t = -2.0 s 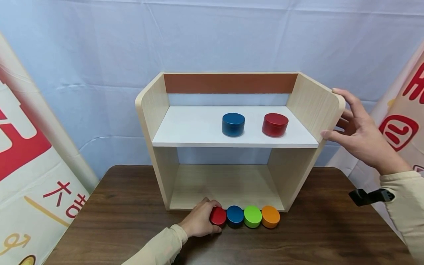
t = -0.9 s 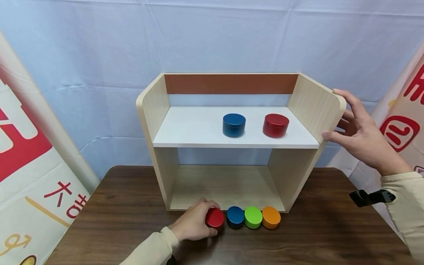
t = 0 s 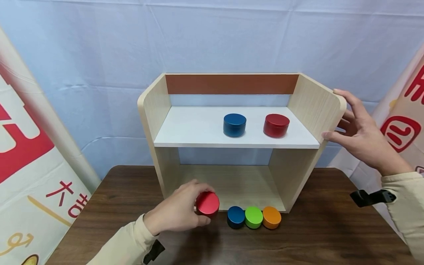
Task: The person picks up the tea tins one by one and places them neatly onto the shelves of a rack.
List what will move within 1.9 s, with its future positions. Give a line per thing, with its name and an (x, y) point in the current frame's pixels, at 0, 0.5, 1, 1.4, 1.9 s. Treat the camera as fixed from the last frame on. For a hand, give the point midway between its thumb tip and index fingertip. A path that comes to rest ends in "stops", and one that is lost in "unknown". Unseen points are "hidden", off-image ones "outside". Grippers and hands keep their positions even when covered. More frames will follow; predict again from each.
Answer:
red round tea tin: (207, 204) (201, 189) (195, 169) (193, 147) (193, 129)
left hand: (217, 207) (210, 192) (205, 173) (203, 150) (202, 131)

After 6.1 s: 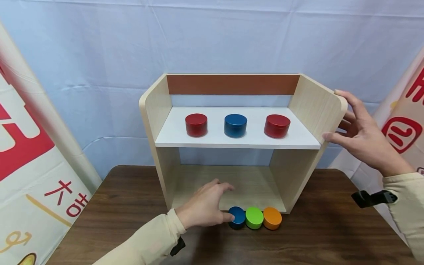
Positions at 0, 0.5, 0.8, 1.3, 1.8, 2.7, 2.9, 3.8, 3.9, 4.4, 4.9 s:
blue round tea tin: (237, 217) (237, 217) (237, 217) (237, 216) (238, 217) (238, 219) (237, 218) (223, 204) (218, 199) (205, 184) (200, 182)
left hand: (239, 203) (239, 211) (241, 215) (243, 218) (244, 220) (245, 221) (243, 220) (231, 206) (227, 201) (212, 186) (207, 183)

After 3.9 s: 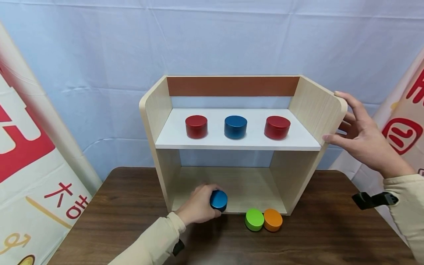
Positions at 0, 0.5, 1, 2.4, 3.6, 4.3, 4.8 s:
blue round tea tin: (219, 200) (205, 186) (200, 184) (195, 191) hidden (194, 193) (194, 193)
left hand: (227, 203) (212, 188) (207, 185) (202, 193) (217, 185) (248, 203) (260, 216)

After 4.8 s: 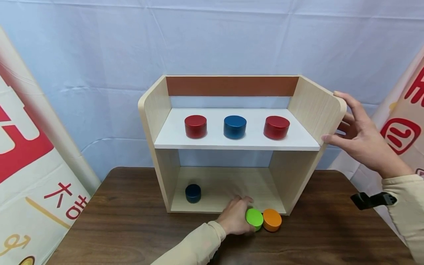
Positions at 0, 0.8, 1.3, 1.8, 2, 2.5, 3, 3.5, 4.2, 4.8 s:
green round tea tin: (254, 219) (256, 221) (255, 218) (244, 203) (236, 198) (225, 192) stops
left hand: (259, 216) (262, 224) (261, 222) (249, 207) (243, 201) (231, 194) (231, 194) (232, 193) (238, 188) (266, 206)

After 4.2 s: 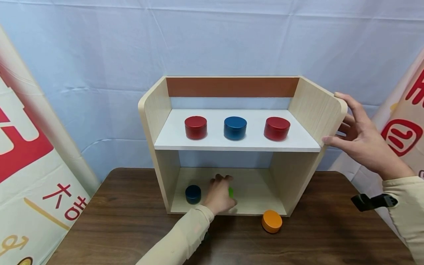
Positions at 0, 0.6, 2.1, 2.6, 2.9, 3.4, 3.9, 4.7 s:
orange round tea tin: (272, 222) (272, 222) (276, 223) (278, 224) (276, 213) (265, 199) (260, 196) (259, 196)
left hand: (239, 189) (267, 207) (282, 225) (283, 225) (281, 213) (268, 200) (263, 198) (263, 195)

